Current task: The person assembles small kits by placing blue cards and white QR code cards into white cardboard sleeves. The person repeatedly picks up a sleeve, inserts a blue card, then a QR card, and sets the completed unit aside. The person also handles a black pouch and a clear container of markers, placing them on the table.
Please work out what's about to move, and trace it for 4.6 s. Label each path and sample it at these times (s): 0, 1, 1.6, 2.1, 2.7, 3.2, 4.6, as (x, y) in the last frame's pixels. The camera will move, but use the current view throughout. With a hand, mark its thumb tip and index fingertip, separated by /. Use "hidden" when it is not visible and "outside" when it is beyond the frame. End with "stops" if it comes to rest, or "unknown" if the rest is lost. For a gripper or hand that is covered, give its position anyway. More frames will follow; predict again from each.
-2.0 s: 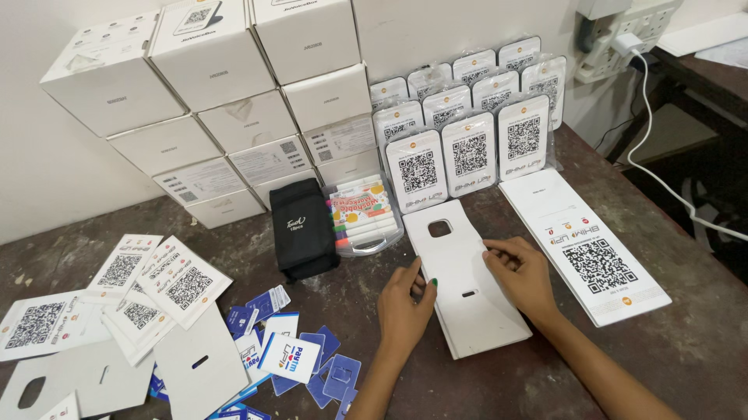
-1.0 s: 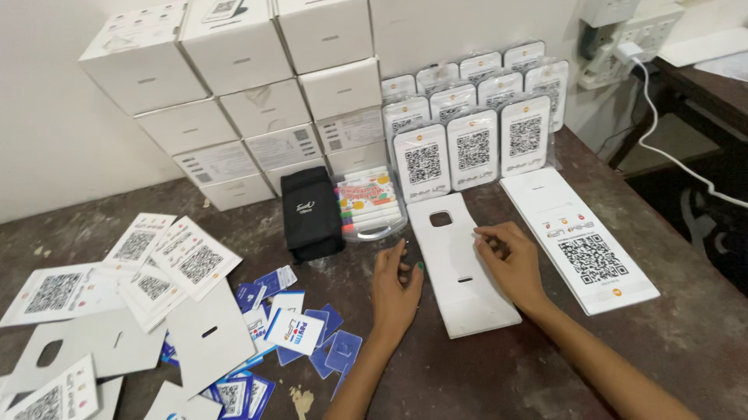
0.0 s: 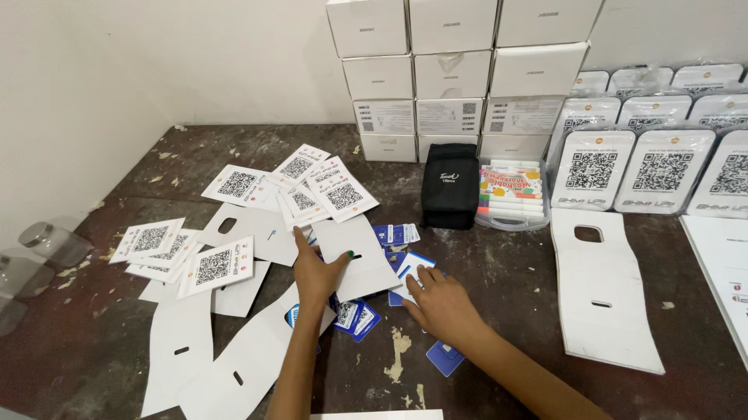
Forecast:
white cardboard sleeve: (353, 254) (543, 270) (611, 292) (615, 293) (608, 293) stops
white sleeve with blue logo: (257, 356) (257, 356) (257, 356) (257, 356) (257, 356) (257, 356) (411, 273)
left hand: (349, 256)/(297, 230) (525, 281)/(507, 226) (588, 285)/(583, 249) (584, 284)/(582, 256) (578, 280)/(579, 251) (461, 273)/(454, 256) (377, 227)/(380, 216)
right hand: (407, 304)/(412, 279) (595, 261)/(594, 241) (659, 279)/(658, 263) (662, 277)/(659, 261) (666, 267)/(668, 256) (458, 248)/(451, 243) (442, 279)/(437, 268)

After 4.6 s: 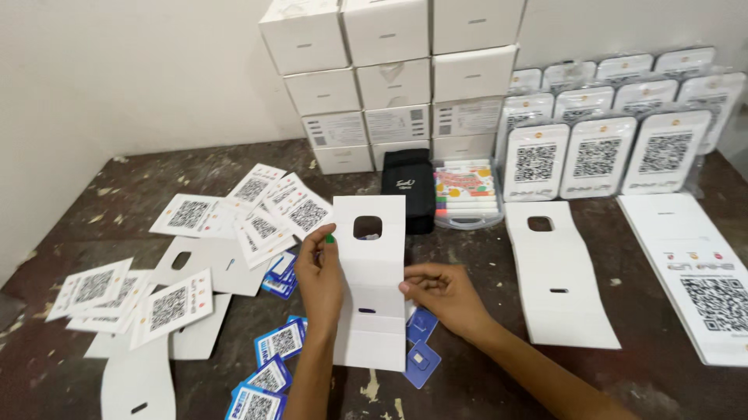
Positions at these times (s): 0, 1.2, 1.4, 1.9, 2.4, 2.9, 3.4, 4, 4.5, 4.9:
white sleeve with blue logo: (369, 283) (567, 275) (566, 275) (566, 274) (555, 273) stops
white cardboard sleeve: hidden hidden hidden hidden hidden outside outside outside (336, 385) (404, 257)
left hand: (332, 242)/(334, 230) (525, 263)/(517, 235) (528, 265)/(526, 240) (529, 266)/(527, 242) (430, 286)/(435, 273) (323, 395)/(316, 372) (329, 384)/(323, 367) outside (274, 364)/(269, 347) (402, 281)/(401, 259)
right hand: (401, 286)/(396, 274) (601, 261)/(600, 240) (599, 260)/(597, 240) (599, 260)/(599, 239) (482, 298)/(477, 279) outside/(359, 409) outside outside/(365, 395) (353, 384)/(351, 377) (441, 308)/(430, 276)

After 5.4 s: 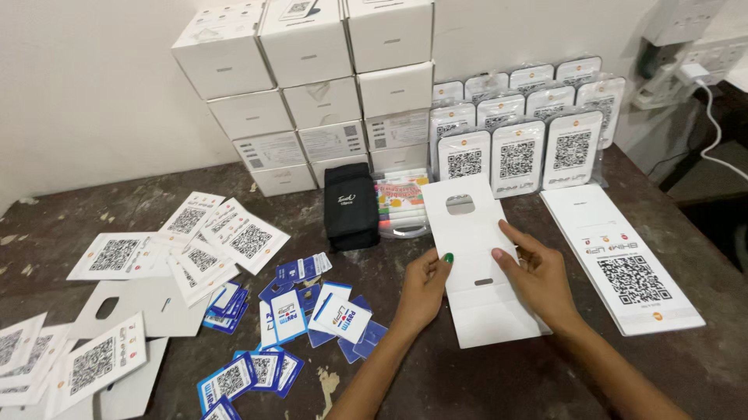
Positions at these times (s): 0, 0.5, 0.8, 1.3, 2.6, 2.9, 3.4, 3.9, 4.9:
white cardboard sleeve: (478, 264) (498, 262) (498, 269) (499, 269) (484, 273) (484, 273) (484, 273) (484, 273) hidden
white cardboard sleeve: (134, 388) (134, 388) (134, 388) (134, 388) (134, 388) (114, 374) (101, 339) (289, 270) (481, 267)
left hand: (450, 259)/(460, 251) (471, 263)/(460, 237) (466, 266)/(457, 244) (464, 267)/(457, 245) (258, 333)/(242, 313) (145, 389)/(128, 376) (53, 372)/(49, 359) (292, 320)/(284, 294) (439, 246)/(440, 238)
right hand: (493, 255)/(500, 224) (512, 255)/(522, 227) (517, 252)/(520, 234) (518, 252)/(523, 232) (265, 349)/(254, 321) (224, 408)/(226, 367) (232, 410)/(214, 364) (280, 317)/(284, 287) (525, 245)/(514, 237)

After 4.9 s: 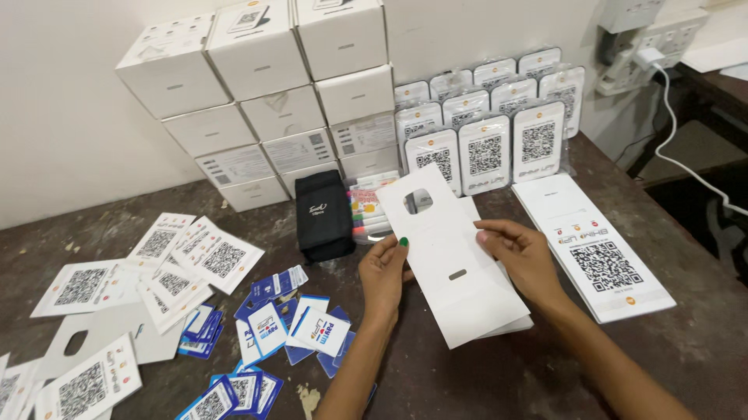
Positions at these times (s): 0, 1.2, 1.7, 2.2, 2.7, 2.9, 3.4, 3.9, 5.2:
white cardboard sleeve: (451, 259) (470, 267) (467, 269) (468, 270) (470, 268) (464, 266) stops
white cardboard sleeve: (115, 336) (115, 336) (115, 336) (115, 336) (115, 336) (115, 336) (115, 336) (115, 336) (284, 270)
left hand: (404, 243)/(406, 234) (431, 261)/(426, 240) (429, 260)/(425, 241) (434, 259)/(424, 236) (437, 257)/(424, 237) (428, 257)/(419, 237) (301, 324)/(295, 305) (143, 373)/(137, 358) (273, 364)/(275, 341)
right hand: (486, 235)/(476, 228) (492, 250)/(488, 235) (489, 251)/(489, 233) (489, 251)/(485, 232) (491, 250)/(489, 230) (487, 243)/(487, 224) (307, 328)/(292, 307) (206, 405)/(206, 368) (302, 274)/(295, 252)

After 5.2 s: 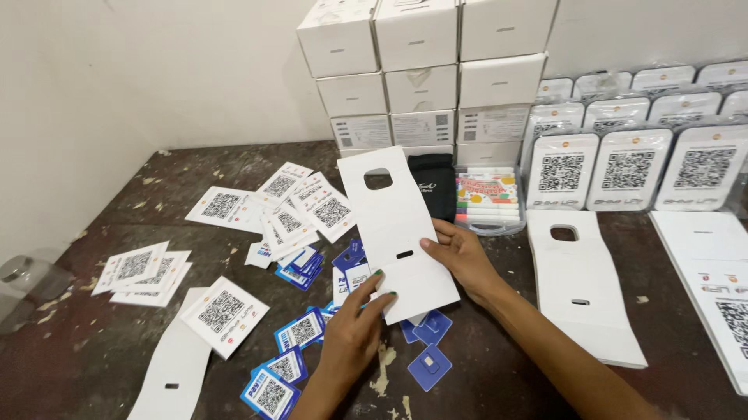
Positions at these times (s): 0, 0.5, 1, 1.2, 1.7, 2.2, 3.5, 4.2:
white cardboard sleeve: (397, 236) (485, 255) (581, 290) (581, 292) (580, 291) (577, 293) (568, 290) (568, 290)
white cardboard sleeve: (175, 367) (175, 367) (175, 367) (175, 367) (175, 367) (175, 367) (175, 367) (151, 377)
left hand: (378, 314)/(387, 294) (457, 251)/(449, 216) (551, 271)/(548, 239) (551, 273)/(547, 244) (556, 275)/(545, 245) (547, 271)/(546, 244) (277, 311)/(264, 292) (197, 352)/(123, 333)
right hand: (421, 243)/(415, 222) (519, 269)/(519, 233) (623, 273)/(627, 255) (622, 273)/(624, 256) (622, 270)/(623, 255) (621, 274)/(624, 257) (300, 355)/(297, 324) (288, 364)/(292, 350)

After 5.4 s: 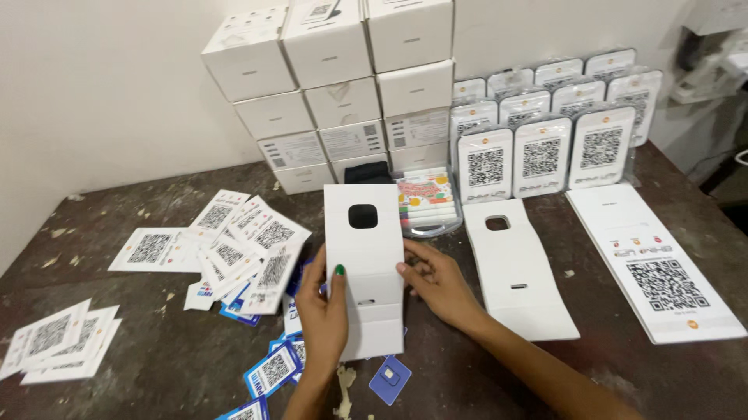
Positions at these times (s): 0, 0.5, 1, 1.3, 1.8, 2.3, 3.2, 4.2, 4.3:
white cardboard sleeve: (366, 271) (509, 266) (522, 268) (522, 267) (522, 264) (524, 265) (572, 259) stops
stack of white cardboard sleeves: (517, 273) (517, 273) (517, 273) (517, 273) (519, 274) (520, 272) (568, 263) (575, 259) (575, 259)
left hand: (340, 271)/(328, 242) (468, 259)/(462, 236) (482, 262)/(477, 237) (484, 265)/(477, 239) (484, 264)/(473, 239) (498, 267)/(494, 242) (554, 263)/(543, 243) (510, 273)/(501, 238) (464, 277)/(458, 248)
right hand: (398, 269)/(394, 239) (532, 244)/(530, 226) (545, 247)/(542, 233) (544, 248)/(543, 234) (543, 247)/(549, 234) (540, 248)/(549, 238) (583, 235)/(598, 235) (511, 250)/(516, 225) (463, 268)/(465, 242)

